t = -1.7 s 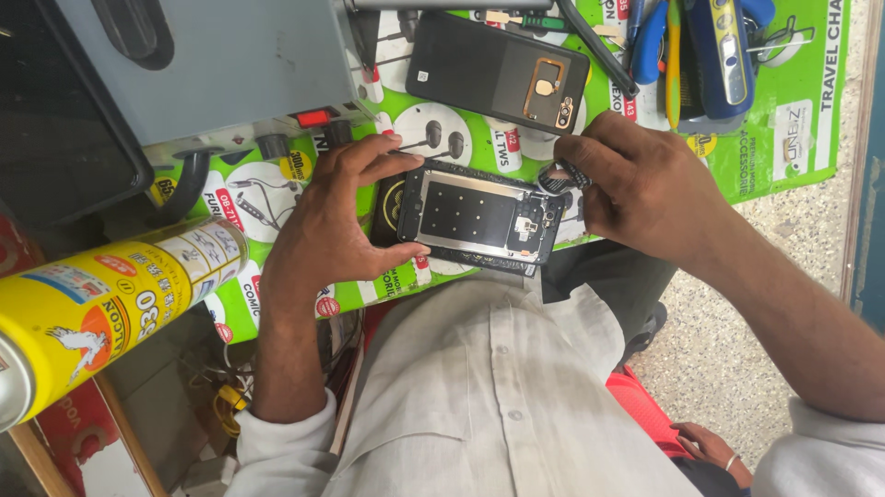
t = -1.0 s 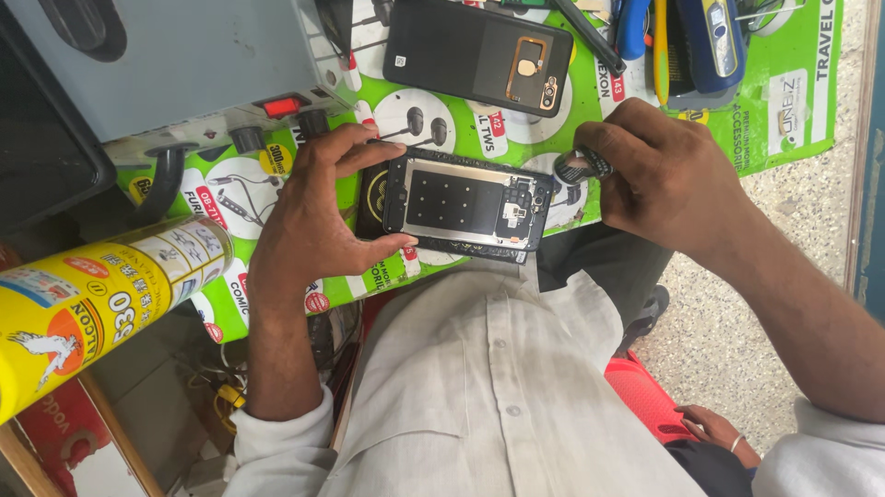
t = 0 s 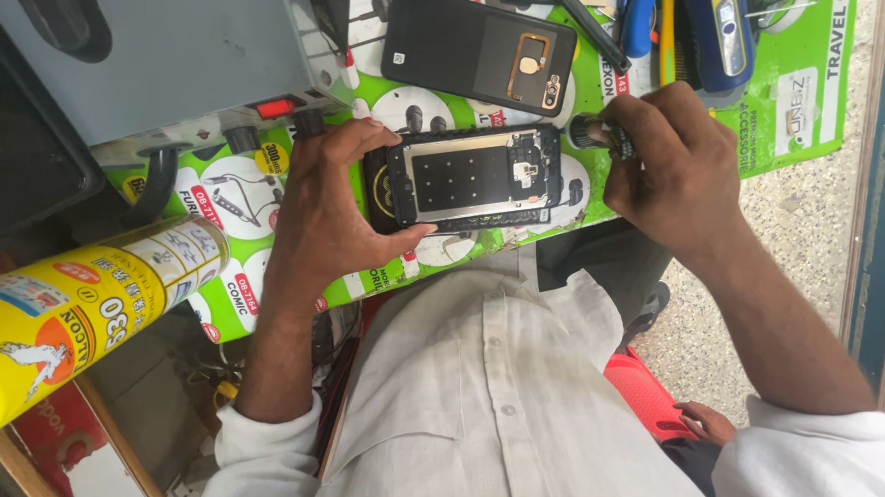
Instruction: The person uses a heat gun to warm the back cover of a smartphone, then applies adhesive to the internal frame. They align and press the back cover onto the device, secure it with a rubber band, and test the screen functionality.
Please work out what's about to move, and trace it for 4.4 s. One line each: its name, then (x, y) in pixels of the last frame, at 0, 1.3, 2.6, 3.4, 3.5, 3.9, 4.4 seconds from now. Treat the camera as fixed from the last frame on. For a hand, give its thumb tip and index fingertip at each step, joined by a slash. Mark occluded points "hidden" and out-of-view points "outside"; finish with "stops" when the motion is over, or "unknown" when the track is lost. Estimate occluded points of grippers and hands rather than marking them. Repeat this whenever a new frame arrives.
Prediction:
black adhesive tube: (602, 134) (610, 176) (581, 189) (483, 208) (474, 210) (442, 214) (421, 215)
opened smartphone body: (476, 175) (476, 174) (475, 173) (453, 185) (450, 185) (445, 188) (439, 191)
left hand: (423, 222)/(371, 125) (434, 231)/(374, 131) (434, 247)/(372, 134) (413, 257)/(373, 154) (408, 257)/(370, 157) stops
right hand: (628, 155)/(616, 110) (633, 190)/(621, 153) (604, 193)/(586, 165) (517, 209)/(477, 180) (506, 209)/(465, 182) (476, 212)/(430, 184) (450, 213)/(408, 190)

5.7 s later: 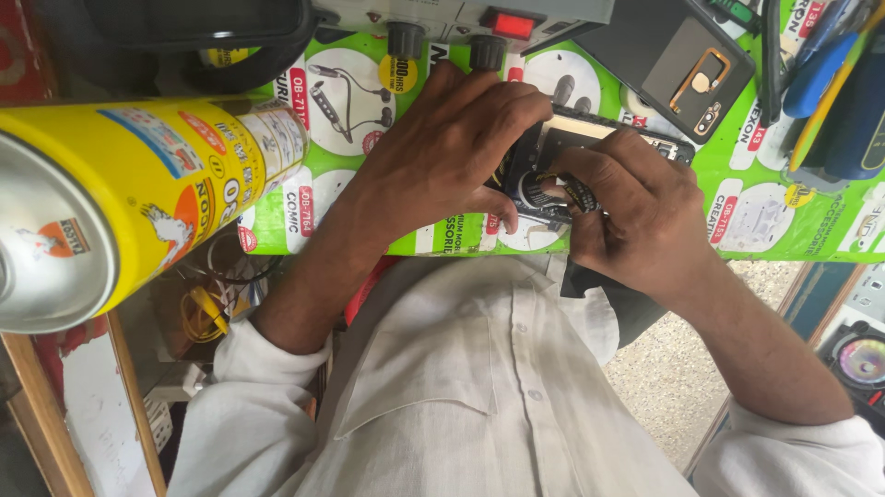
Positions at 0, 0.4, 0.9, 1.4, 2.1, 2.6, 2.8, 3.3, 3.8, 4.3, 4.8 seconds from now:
black adhesive tube: (559, 189) (556, 186) (561, 183) (561, 181) (577, 153) (567, 176) (572, 157) (566, 174) (578, 136) (569, 151) (580, 126)
opened smartphone body: (592, 168) (590, 165) (589, 166) (589, 167) (584, 183) (586, 179) (585, 185) (582, 182) stops
right hand: (593, 199)/(568, 162) (586, 197)/(564, 160) (589, 189)/(566, 154) (587, 186)/(567, 159) (582, 140)/(594, 127) (582, 169)/(582, 147) (585, 149)/(589, 134) (577, 163)/(579, 149) (590, 117)/(595, 113) (579, 134)/(585, 126) (593, 104)/(597, 103)

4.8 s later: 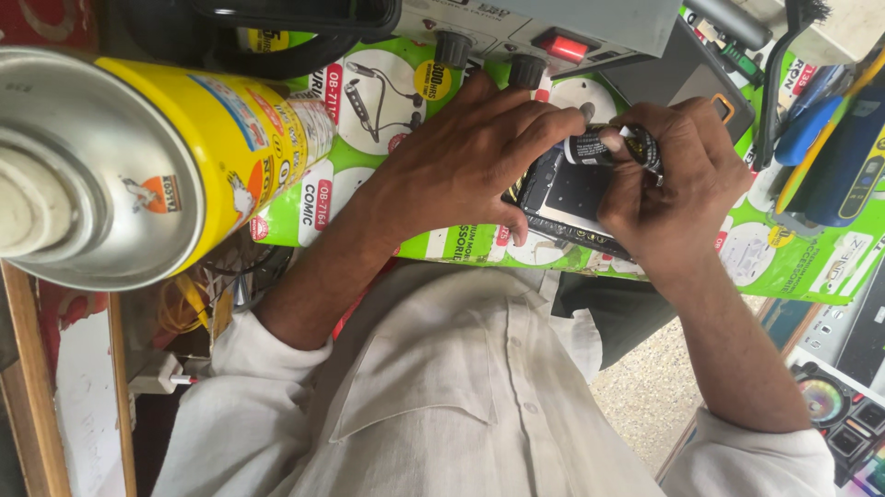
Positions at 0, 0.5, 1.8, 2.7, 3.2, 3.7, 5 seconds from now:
black adhesive tube: (608, 146) (627, 134) (608, 154) (611, 158) (778, 148) (847, 233) hidden
opened smartphone body: (597, 195) (603, 194) (596, 199) (597, 196) (607, 197) (618, 184) (618, 184)
dark blue phone back cover: (675, 80) (675, 80) (675, 80) (675, 80) (675, 80) (675, 80) (690, 95)
left hand: (513, 233)/(578, 122) (513, 237)/(577, 116) (514, 238)/(580, 115) (514, 237)/(580, 116) (537, 256)/(576, 118) (636, 188)/(653, 180) (771, 94)/(852, 36)
right hand: (623, 128)/(629, 127) (639, 117)/(646, 118) (620, 148)/(629, 134) (618, 146)/(630, 134) (799, 154)/(802, 146) (871, 222)/(878, 226) (762, 158)/(826, 136)

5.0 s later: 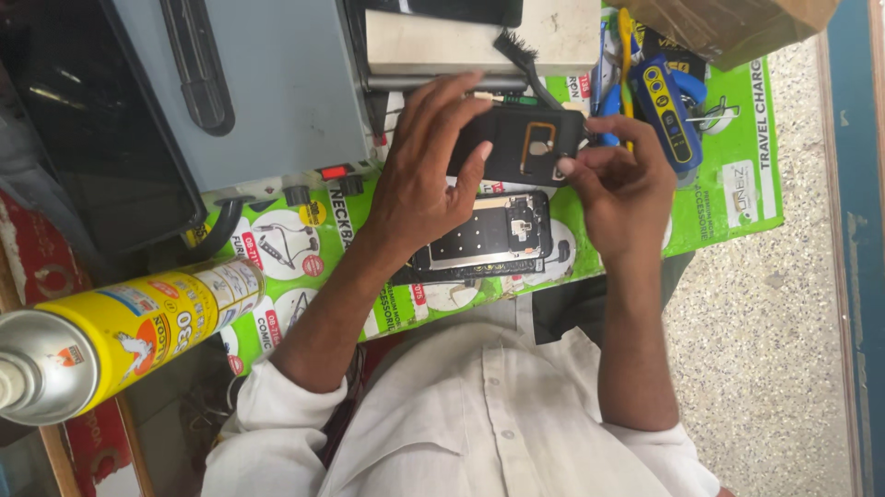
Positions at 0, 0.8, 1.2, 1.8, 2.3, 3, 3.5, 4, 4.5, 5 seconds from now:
dark blue phone back cover: (503, 144) (509, 165) (512, 168) (494, 183) (498, 190) (497, 188) (497, 194) (500, 192) (501, 188) (495, 195)
left hand: (484, 147)/(483, 103) (506, 166)/(488, 146) (497, 169)/(482, 148) (469, 201)/(457, 188) (452, 200)/(444, 189) (448, 200)/(436, 182) (456, 206)/(449, 184) (458, 204)/(443, 183) (456, 201)/(439, 182) (459, 203)/(444, 189)
right hand: (565, 167)/(594, 133) (559, 190)/(569, 167) (558, 188)/(562, 179) (518, 207)/(521, 197) (527, 215)/(517, 201) (530, 215)/(531, 196) (513, 200)/(517, 189) (514, 202)/(521, 189) (521, 201)/(520, 187) (528, 211)/(518, 195)

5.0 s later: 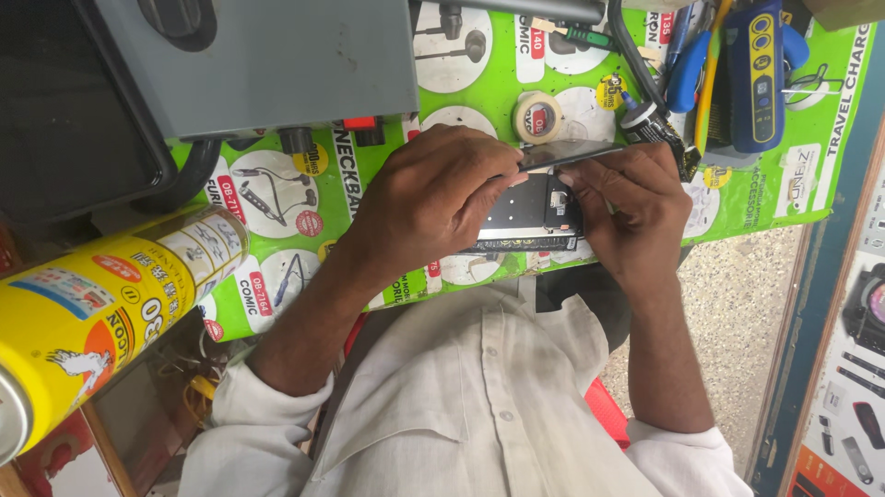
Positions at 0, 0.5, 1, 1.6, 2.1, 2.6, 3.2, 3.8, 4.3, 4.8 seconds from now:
left hand: (515, 178)/(507, 162) (515, 178)/(507, 163) (513, 174)/(505, 158) (511, 170)/(504, 156) (513, 168)/(503, 155) (513, 169)/(500, 153) (503, 159)/(484, 147) (503, 167)/(487, 151) (521, 168)/(511, 160) (498, 172)/(504, 173)
right hand: (577, 184)/(573, 165) (579, 189)/(566, 165) (579, 210)/(565, 180) (573, 187)/(579, 165) (550, 179)/(563, 158) (553, 174)/(569, 156) (555, 170)/(584, 154) (568, 162)/(593, 154) (573, 171)/(578, 155) (584, 188)/(566, 164)

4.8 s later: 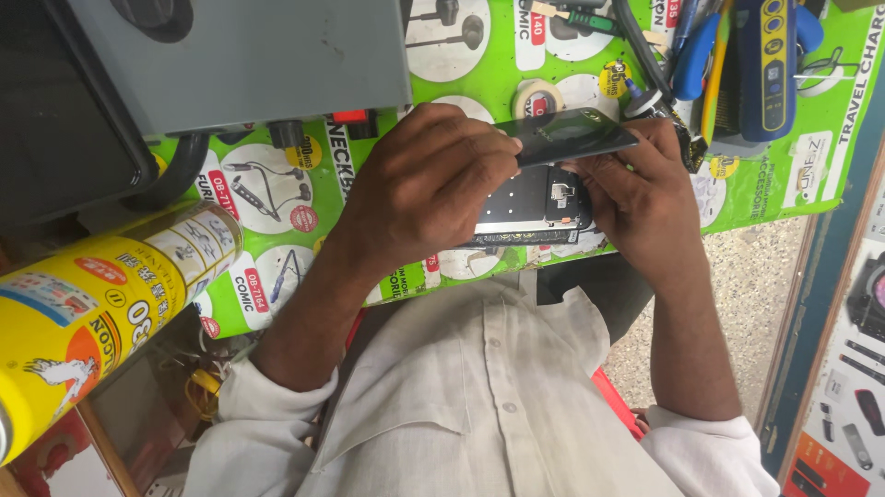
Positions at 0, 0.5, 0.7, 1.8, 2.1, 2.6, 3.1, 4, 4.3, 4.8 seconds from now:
dark blue phone back cover: (539, 139) (525, 139) (520, 138) (501, 131) (499, 128) (507, 136) (516, 135) (540, 190) (542, 196) (537, 206)
left hand: (495, 162)/(501, 163) (476, 187)/(498, 170) (479, 179)/(497, 165) (477, 175)/(486, 158) (480, 169)/(482, 137) (496, 193)/(506, 146) (497, 203)/(507, 132) (506, 246)/(548, 181) (508, 246)/(552, 192) (503, 250)/(547, 196)
right hand: (587, 176)/(568, 151) (588, 199)/(565, 158) (583, 199)/(564, 158) (557, 224)/(557, 174) (558, 224)/(555, 171) (546, 221)/(549, 172) (551, 217)/(551, 172) (677, 226)/(678, 202) (689, 209)/(695, 193) (683, 156)/(706, 135)

